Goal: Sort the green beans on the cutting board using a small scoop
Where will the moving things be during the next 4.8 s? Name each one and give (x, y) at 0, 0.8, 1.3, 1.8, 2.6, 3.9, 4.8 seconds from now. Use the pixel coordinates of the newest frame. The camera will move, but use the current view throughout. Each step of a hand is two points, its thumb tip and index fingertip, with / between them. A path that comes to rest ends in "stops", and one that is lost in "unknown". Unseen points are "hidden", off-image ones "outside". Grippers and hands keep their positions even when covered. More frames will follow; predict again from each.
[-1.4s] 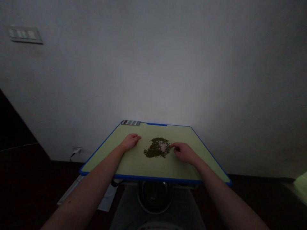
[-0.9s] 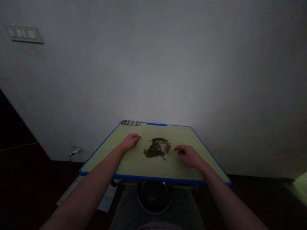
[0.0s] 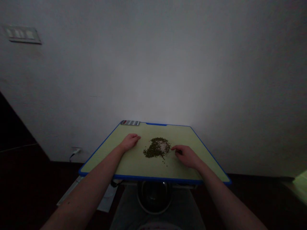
small clear plastic scoop: (171, 153) (170, 157) (170, 156) (173, 155) (173, 158) (180, 154) (186, 150)
right hand: (178, 153)/(171, 150) (178, 156)/(172, 153) (178, 156)/(171, 153) (180, 156)/(174, 151) (180, 159)/(175, 154) (185, 154)/(181, 149) (190, 150)/(187, 145)

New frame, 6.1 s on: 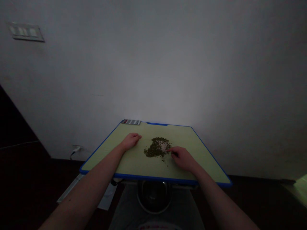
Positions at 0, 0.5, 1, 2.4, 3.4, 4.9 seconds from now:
small clear plastic scoop: (169, 155) (167, 163) (171, 170) (163, 171) (159, 169) (184, 153)
right hand: (174, 154)/(167, 151) (174, 161)/(167, 156) (179, 169)/(172, 164) (172, 167)/(163, 163) (167, 166)/(159, 162) (189, 156)/(186, 153)

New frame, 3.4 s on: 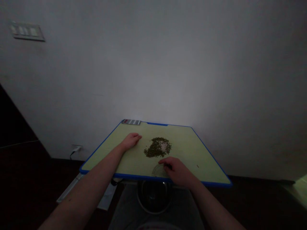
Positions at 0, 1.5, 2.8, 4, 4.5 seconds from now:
small clear plastic scoop: (159, 170) (184, 154) (180, 157) (182, 151) (178, 153)
right hand: (167, 167)/(160, 162) (189, 157)/(187, 153) (186, 158)/(183, 155) (185, 152)/(182, 147) (183, 154)/(179, 149)

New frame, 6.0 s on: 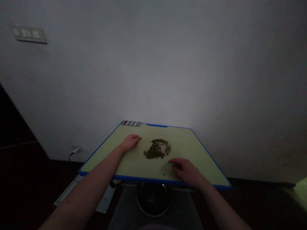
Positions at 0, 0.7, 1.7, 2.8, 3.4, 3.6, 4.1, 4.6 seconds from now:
small clear plastic scoop: (167, 169) (167, 173) (177, 155) (178, 148) (176, 148) (175, 148) (182, 147) (174, 133)
right hand: (175, 167)/(169, 162) (175, 171)/(169, 165) (183, 156)/(178, 151) (184, 149)/(180, 145) (182, 150)/(179, 146) (182, 150)/(179, 145) (187, 148)/(185, 145) (177, 133)/(176, 131)

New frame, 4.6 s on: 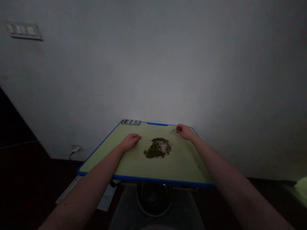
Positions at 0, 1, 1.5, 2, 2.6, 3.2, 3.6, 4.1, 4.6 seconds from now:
small clear plastic scoop: (175, 132) (170, 139) (173, 134) (170, 139) (174, 147) (182, 156) (179, 145) (178, 154) (183, 158)
right hand: (178, 132)/(176, 130) (175, 138)/(170, 137) (177, 135)/(174, 133) (175, 140)/(172, 139) (182, 149)/(176, 147) (188, 158)/(182, 154) (186, 147)/(181, 144) (184, 156)/(179, 152) (190, 158)/(184, 155)

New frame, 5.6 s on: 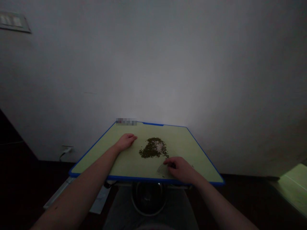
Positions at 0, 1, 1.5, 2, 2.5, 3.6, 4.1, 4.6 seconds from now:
small clear plastic scoop: (164, 169) (163, 170) (169, 173) (165, 174) (174, 159) (166, 162) (163, 166) (167, 167)
right hand: (172, 168)/(164, 164) (171, 170)/(163, 165) (177, 172)/(171, 167) (173, 173)/(166, 168) (180, 160)/(175, 155) (173, 161)/(168, 156) (170, 164)/(165, 159) (174, 166)/(168, 161)

